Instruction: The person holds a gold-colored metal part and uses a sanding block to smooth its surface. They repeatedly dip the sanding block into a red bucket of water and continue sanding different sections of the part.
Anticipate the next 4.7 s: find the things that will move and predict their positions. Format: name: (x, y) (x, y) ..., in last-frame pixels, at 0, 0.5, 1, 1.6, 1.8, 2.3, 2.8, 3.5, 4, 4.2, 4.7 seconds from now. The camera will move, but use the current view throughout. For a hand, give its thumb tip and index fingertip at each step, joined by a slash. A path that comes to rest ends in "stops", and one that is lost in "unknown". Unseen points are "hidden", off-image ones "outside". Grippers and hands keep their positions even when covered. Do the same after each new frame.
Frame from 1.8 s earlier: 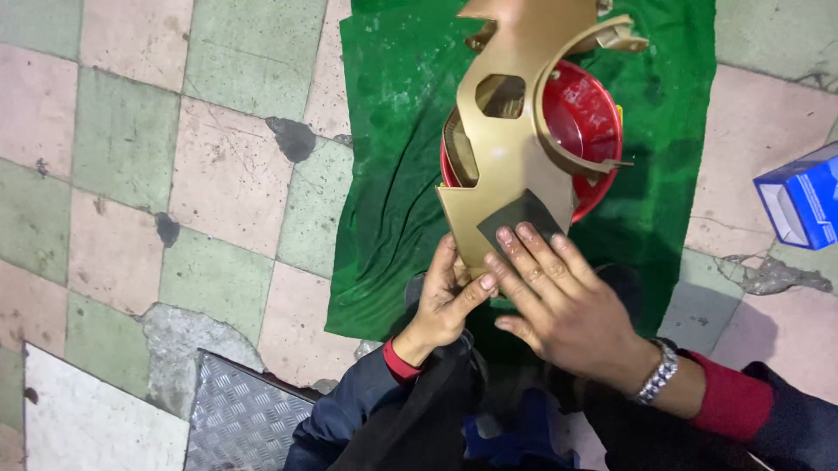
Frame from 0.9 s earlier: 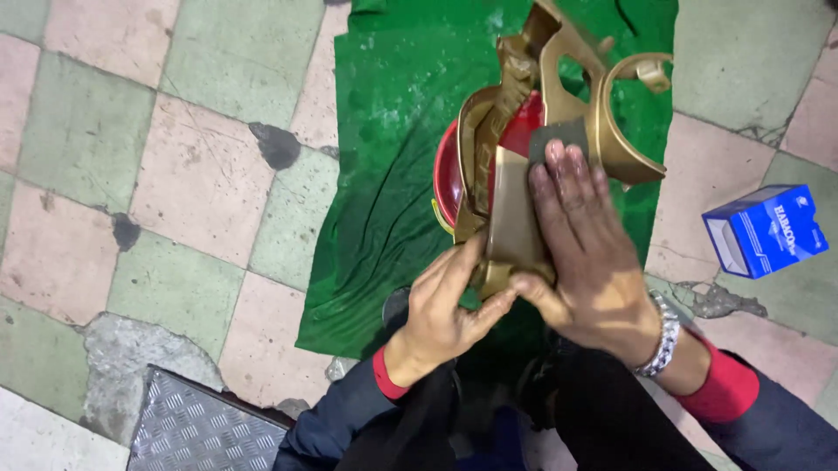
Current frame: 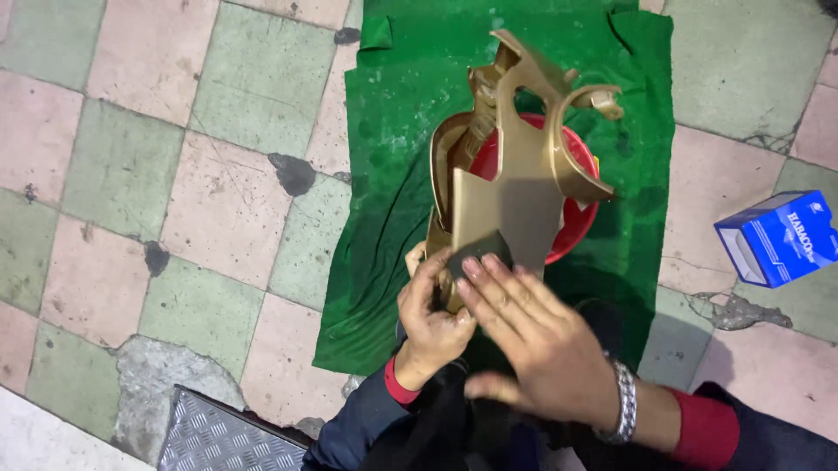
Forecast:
gold-colored fairing part: (513, 177) (478, 178) (497, 183) (515, 183) (508, 195) (514, 198) (514, 204) (539, 200) (552, 196) (522, 202) (488, 228)
dark gray sanding pad: (479, 259) (506, 172) (546, 133) (552, 185) (569, 108) (588, 135) hidden hidden hidden (568, 231) (518, 246)
left hand: (475, 295)/(450, 253) (476, 293)/(448, 282) (484, 305)/(466, 308) (485, 312)/(471, 317) (485, 308)/(475, 316) (489, 311)/(472, 320) (489, 314)/(473, 328) (481, 320)/(485, 302) (491, 278)/(469, 279) (427, 277)/(403, 261) (401, 238)/(372, 242)
right hand: (459, 395)/(461, 286) (470, 275)/(499, 176) (480, 239)/(536, 144) (496, 307)/(530, 207) (518, 202)/(555, 116) (514, 242)/(551, 153) (551, 182)/(568, 121) (579, 167)/(588, 151) (563, 274)/(586, 203) (570, 322)/(549, 242) (546, 331)/(524, 255)

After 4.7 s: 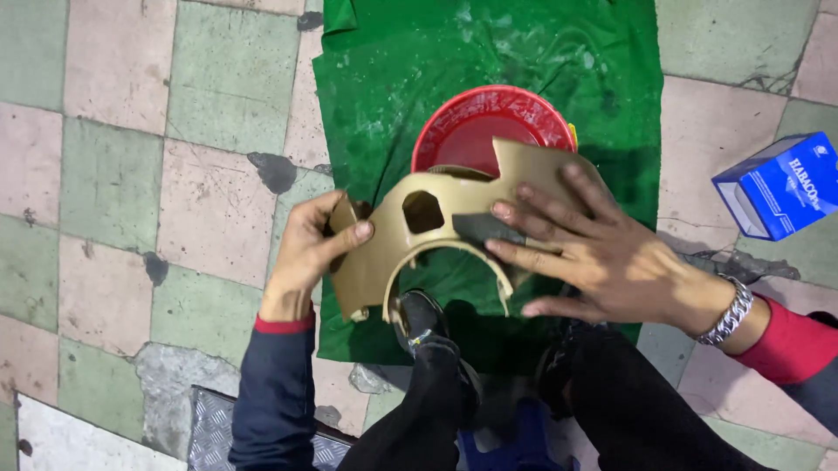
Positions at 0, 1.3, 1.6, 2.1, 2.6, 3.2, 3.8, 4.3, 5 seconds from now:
gold-colored fairing part: (461, 212) (500, 209) (498, 216) (491, 194) (478, 220) (474, 222) (465, 246) (450, 230) (439, 236)
dark gray sanding pad: (487, 230) (502, 259) (497, 258) (496, 209) (494, 218) (496, 252) (497, 286) (499, 242) (505, 275)
left hand: (372, 229)/(344, 236) (485, 290)/(377, 205) (482, 295)/(382, 203) (452, 265)/(380, 222) (412, 240)/(408, 222) (396, 239)/(397, 223) (385, 249)/(373, 236) (359, 235)/(354, 221) (346, 221)/(345, 211)
right hand: (522, 314)/(491, 240) (495, 382)/(500, 282) (483, 393)/(486, 289) (468, 337)/(493, 213) (471, 345)/(498, 223) (469, 388)/(485, 247) (511, 433)/(497, 294) (511, 347)/(502, 241) (529, 375)/(504, 280)

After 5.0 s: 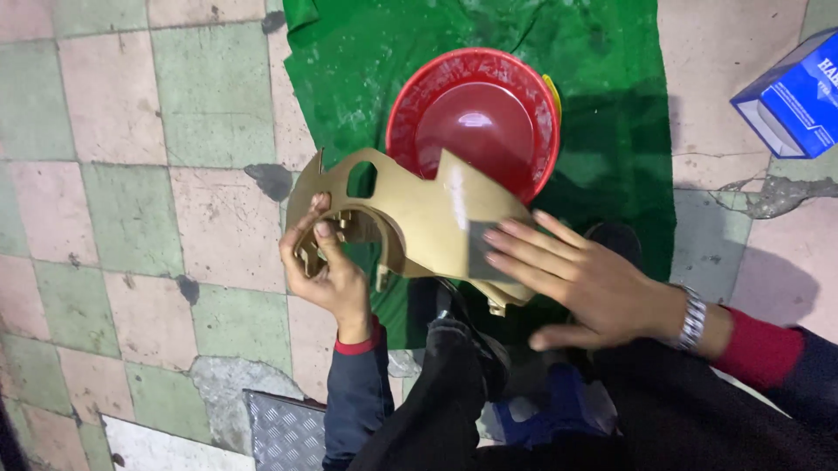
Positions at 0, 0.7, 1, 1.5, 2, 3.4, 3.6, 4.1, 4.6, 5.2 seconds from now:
gold-colored fairing part: (416, 222) (407, 222) (409, 231) (406, 227) (410, 235) (461, 315) (444, 323) (466, 328) (441, 361) (447, 380)
dark gray sanding pad: (490, 251) (510, 236) (486, 272) (479, 200) (492, 222) hidden (463, 285) (495, 330) (467, 379) (465, 398)
left hand: (318, 224)/(316, 215) (303, 221)/(298, 217) (308, 223)/(305, 217) (302, 237)/(298, 233) (303, 237)/(300, 234) (423, 277)/(440, 304) (473, 343)/(476, 320) (473, 354)/(447, 330) (480, 425)/(456, 377) (442, 414)/(436, 396)
right hand: (528, 350)/(489, 256) (535, 355)/(512, 248) (533, 375)/(492, 286) (491, 315)/(483, 202) (511, 348)/(495, 232) (444, 281)/(437, 242) (478, 334)/(465, 295) (494, 385)/(500, 343) (481, 454)/(457, 403) outside/(463, 416)

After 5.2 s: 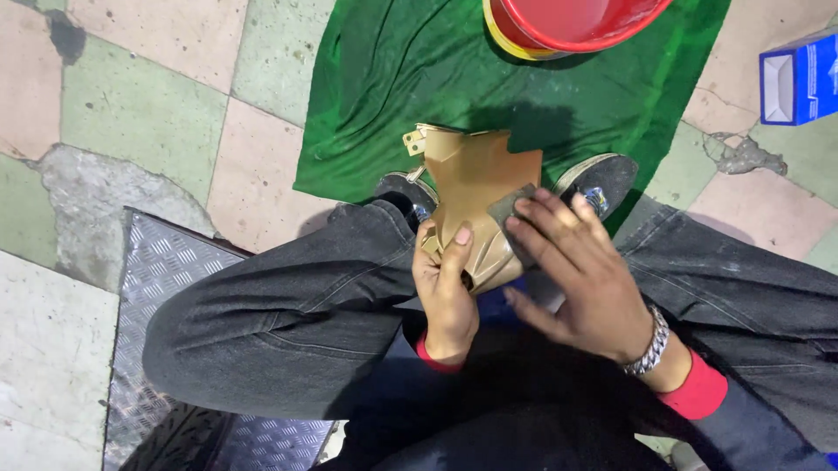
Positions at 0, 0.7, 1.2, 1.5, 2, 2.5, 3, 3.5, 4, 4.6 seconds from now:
gold-colored fairing part: (478, 199) (476, 197) (479, 202) (478, 202) (488, 210) (468, 230) (479, 232) (588, 151) (595, 112) (526, 48)
dark gray sanding pad: (512, 209) (500, 240) (504, 224) (511, 215) (498, 231) (479, 205) hidden hidden hidden hidden
left hand: (463, 232)/(454, 216) (470, 230)/(456, 220) (472, 236)/(457, 226) (476, 235)/(453, 228) (480, 257)/(460, 237) (433, 257)/(425, 234) (437, 243)/(438, 222) (596, 151)/(567, 15) (486, 194)/(454, 157) (416, 163)/(396, 157)
right hand: (505, 292)/(508, 226) (492, 276)/(483, 259) (492, 282)/(484, 272) (520, 250)/(509, 230) (521, 271)/(498, 248) (494, 301)/(477, 219) (502, 284)/(494, 197) (600, 149)/(610, 145) (653, 99)/(651, 109) (616, 79)/(621, 72)

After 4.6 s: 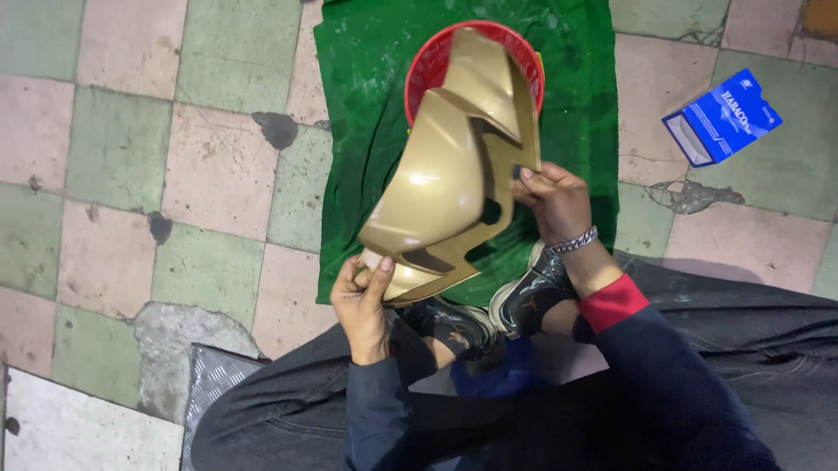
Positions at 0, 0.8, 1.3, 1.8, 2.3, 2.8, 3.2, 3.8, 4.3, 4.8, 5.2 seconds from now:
gold-colored fairing part: (445, 170) (401, 170) (401, 164) (402, 168) (395, 183) (394, 160) (399, 171) (395, 170) (391, 175) (394, 184) (397, 186)
dark gray sanding pad: hidden hidden (386, 203) (386, 215) (399, 151) (390, 191) (377, 211) (398, 197) (418, 184) (416, 145) (368, 139)
left hand: (385, 263)/(372, 262) (364, 257)/(339, 244) (381, 260)/(363, 243) (398, 260)/(372, 236) (382, 260)/(361, 235) (384, 248)/(359, 233) (386, 252)/(359, 238) (369, 250)/(366, 240) stops
right hand: (522, 173)/(525, 167) (490, 122)/(491, 114) (402, 239)/(378, 201) (402, 261)/(375, 221) (404, 187)/(387, 141) (386, 253)/(382, 193) (366, 298)/(345, 234) (390, 240)/(393, 182) (409, 224)/(417, 166) (403, 175)/(421, 131) (351, 182)/(365, 122)

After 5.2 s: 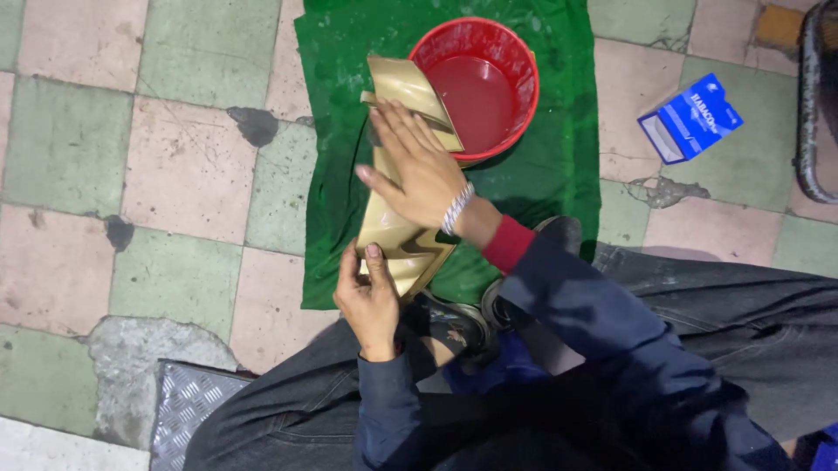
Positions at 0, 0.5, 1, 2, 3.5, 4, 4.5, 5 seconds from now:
gold-colored fairing part: (403, 181) (405, 186) (407, 178) (431, 183) (432, 172) (433, 184) (427, 168) (430, 168)
dark gray sanding pad: (376, 131) (388, 130) (383, 111) (442, 118) (428, 168) (439, 151) (439, 184) (430, 231)
left hand: (372, 248)/(365, 238) (371, 245)/(360, 233) (379, 247)/(368, 234) (403, 249)/(385, 237) (395, 255)/(385, 241) (397, 255)/(388, 244) (391, 250)/(384, 244) (389, 250)/(382, 242)
right hand: (358, 175)/(372, 113) (390, 158)/(367, 118) (370, 147)/(374, 94) (443, 140)/(454, 119) (405, 261)/(408, 188) (424, 195)/(441, 135) (423, 235)/(434, 175) (413, 291)/(425, 225)

